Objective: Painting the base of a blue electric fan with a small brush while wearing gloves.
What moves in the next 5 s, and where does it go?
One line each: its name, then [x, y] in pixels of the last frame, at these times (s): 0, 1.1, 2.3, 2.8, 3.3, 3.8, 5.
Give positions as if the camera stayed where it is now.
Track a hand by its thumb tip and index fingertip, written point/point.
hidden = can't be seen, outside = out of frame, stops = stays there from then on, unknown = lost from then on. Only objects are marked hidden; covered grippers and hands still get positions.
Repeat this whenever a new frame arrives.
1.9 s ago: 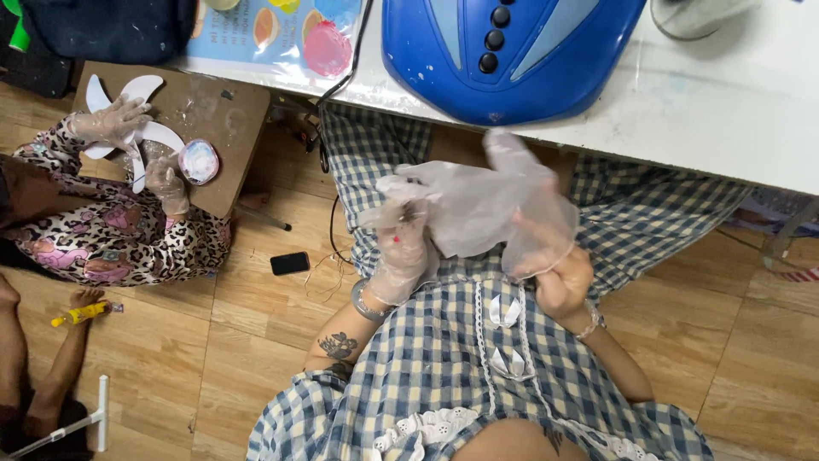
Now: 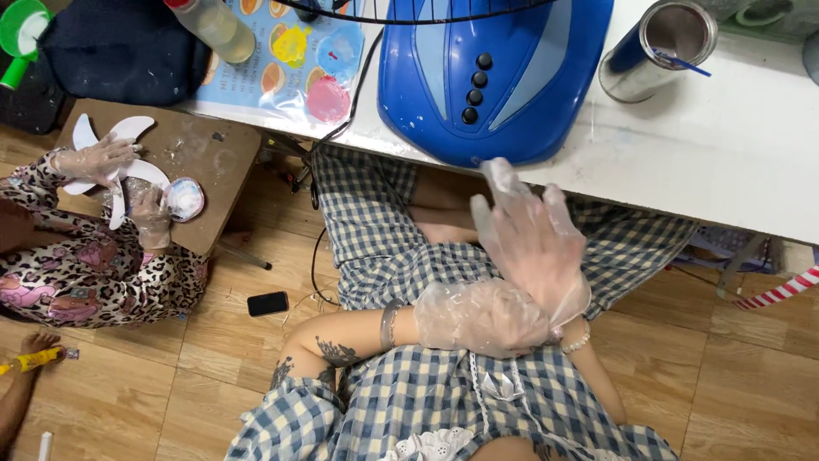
small blue paintbrush: [681, 63] [681, 63] [767, 83] [753, 75] [327, 57] [324, 1] [341, 4]
left hand: [539, 321]/[538, 309] [526, 357]/[526, 349] [420, 220]/[428, 232] [423, 218]/[424, 223] stops
right hand: [472, 233]/[473, 196] [548, 226]/[519, 202] outside/[809, 75] [782, 175]/[750, 149] [322, 53]/[331, 65] outside/[327, 8] outside/[343, 11]

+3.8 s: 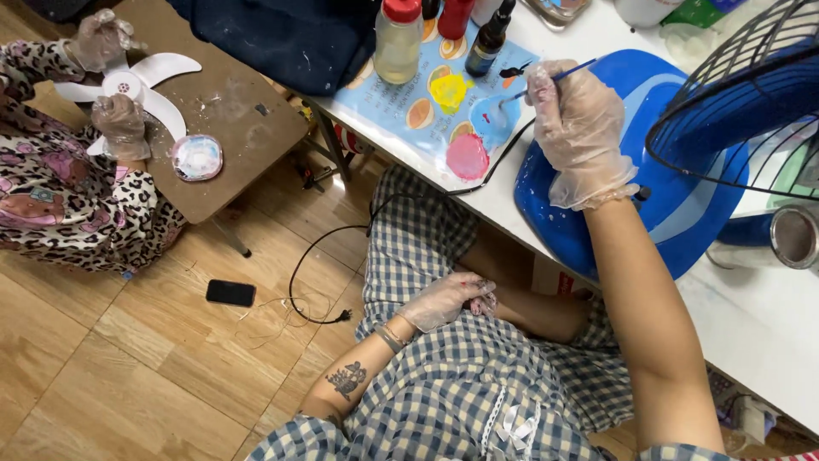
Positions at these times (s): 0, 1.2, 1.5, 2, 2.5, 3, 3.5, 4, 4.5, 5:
small blue paintbrush: [543, 83] [549, 89] [553, 88] [549, 93] [553, 95] [555, 95] [560, 88] [558, 92] [555, 98] [563, 92]
right hand: [543, 73]/[532, 85] [545, 81]/[537, 91] [550, 76]/[539, 91] [549, 80]/[547, 93] [552, 78]/[551, 90] [559, 81]/[551, 90] [556, 79]/[546, 91] [546, 78]/[545, 100] [557, 79]/[549, 94] [560, 78]/[543, 94]

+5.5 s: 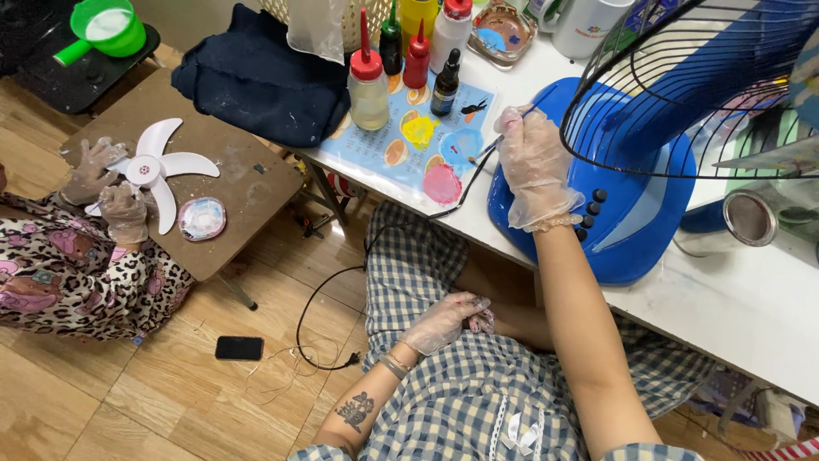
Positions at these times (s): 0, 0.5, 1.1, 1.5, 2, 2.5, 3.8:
left hand: [490, 306]/[487, 306] [491, 305]/[487, 308] [490, 306]/[487, 308] [491, 307]/[489, 308] [494, 306]/[491, 305] [403, 268]/[386, 233] [476, 292]/[485, 300]
right hand: [509, 110]/[506, 130] [515, 109]/[505, 124] [510, 112]/[499, 134] [510, 112]/[501, 133] [511, 111]/[500, 129] [523, 115]/[513, 130] [522, 122]/[510, 127]

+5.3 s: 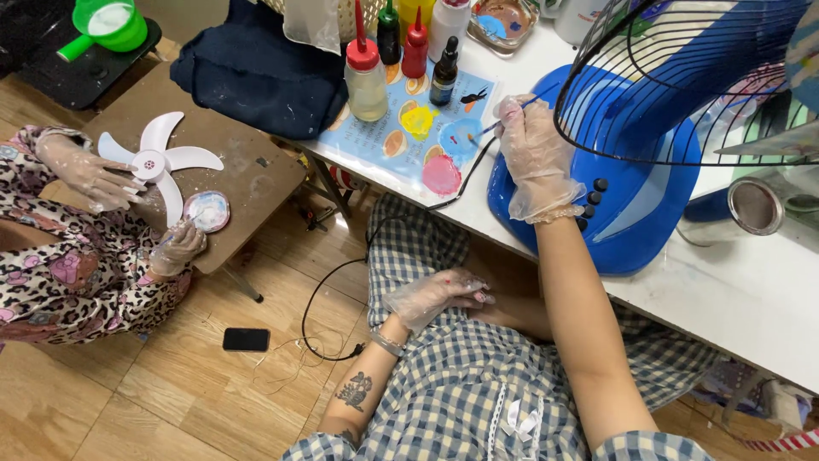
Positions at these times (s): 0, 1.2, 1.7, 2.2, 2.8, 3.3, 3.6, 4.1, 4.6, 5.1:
small blue paintbrush: [509, 117] [506, 121] [508, 116] [514, 108] [514, 111] [514, 109] [506, 118] [512, 112] [520, 211] [745, 234]
left hand: [479, 283]/[482, 282] [486, 296]/[489, 286] [483, 295]/[487, 285] [479, 295]/[489, 289] [462, 288]/[471, 287] [281, 285]/[329, 232] [399, 272]/[439, 258] [442, 273]/[467, 268] [443, 271]/[470, 266] [449, 260]/[472, 265]
right hand: [505, 101]/[499, 113] [512, 101]/[507, 123] [510, 101]/[506, 116] [514, 100]/[502, 114] [521, 102]/[503, 109] [519, 97]/[504, 105] [508, 99]/[503, 108] [510, 101]/[504, 119] [511, 194]/[498, 195] [728, 216]/[725, 202]

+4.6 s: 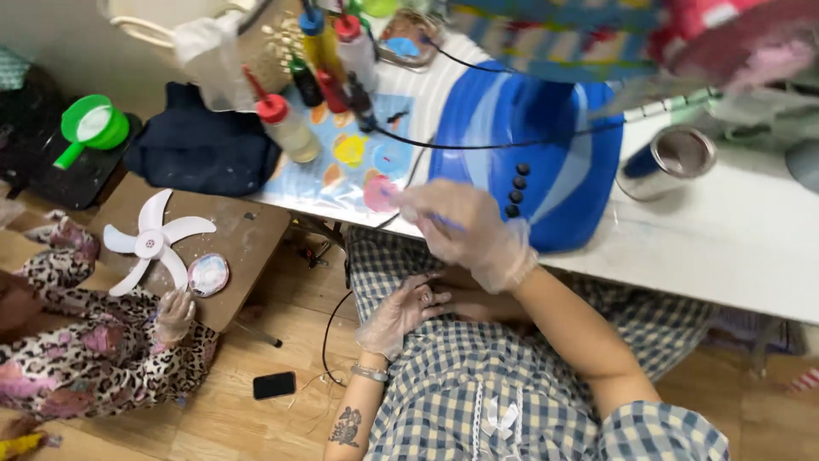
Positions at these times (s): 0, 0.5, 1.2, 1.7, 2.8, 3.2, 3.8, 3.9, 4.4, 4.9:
small blue paintbrush: [433, 216] [667, 185] [638, 210] [633, 204] [649, 198] [652, 204] [662, 206] [655, 204] [642, 204] [643, 205]
right hand: [417, 204]/[411, 206] [643, 172]/[643, 158] [609, 192]/[607, 192] [610, 191]/[600, 196] [628, 187]/[613, 190] [628, 185]/[611, 181] [634, 186]/[622, 190] [631, 183]/[622, 188] [624, 187]/[609, 192] [622, 188]/[611, 191]

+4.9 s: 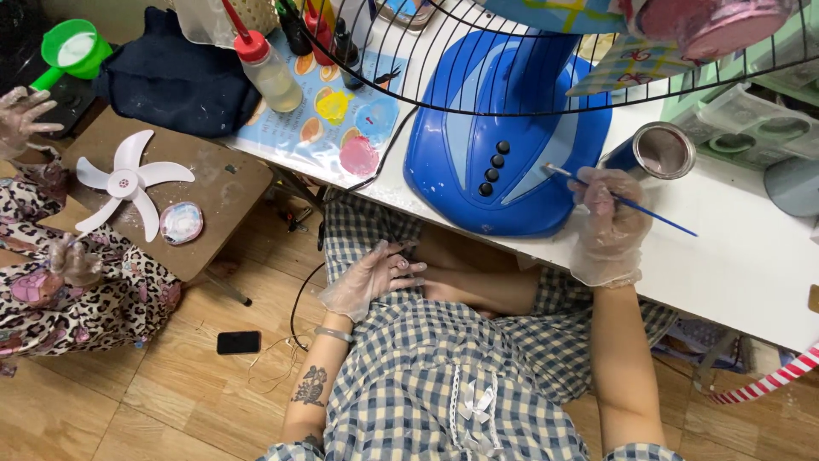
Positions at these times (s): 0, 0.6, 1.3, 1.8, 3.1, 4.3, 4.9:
small blue paintbrush: [618, 200] [620, 202] [623, 205] [628, 184] [631, 186] [403, 87] [405, 90]
right hand: [601, 180]/[590, 182] [601, 186]/[585, 184] [604, 184]/[592, 185] [613, 169]/[595, 176] [608, 170]/[596, 181] [392, 84]/[391, 100] [394, 90]/[393, 105]

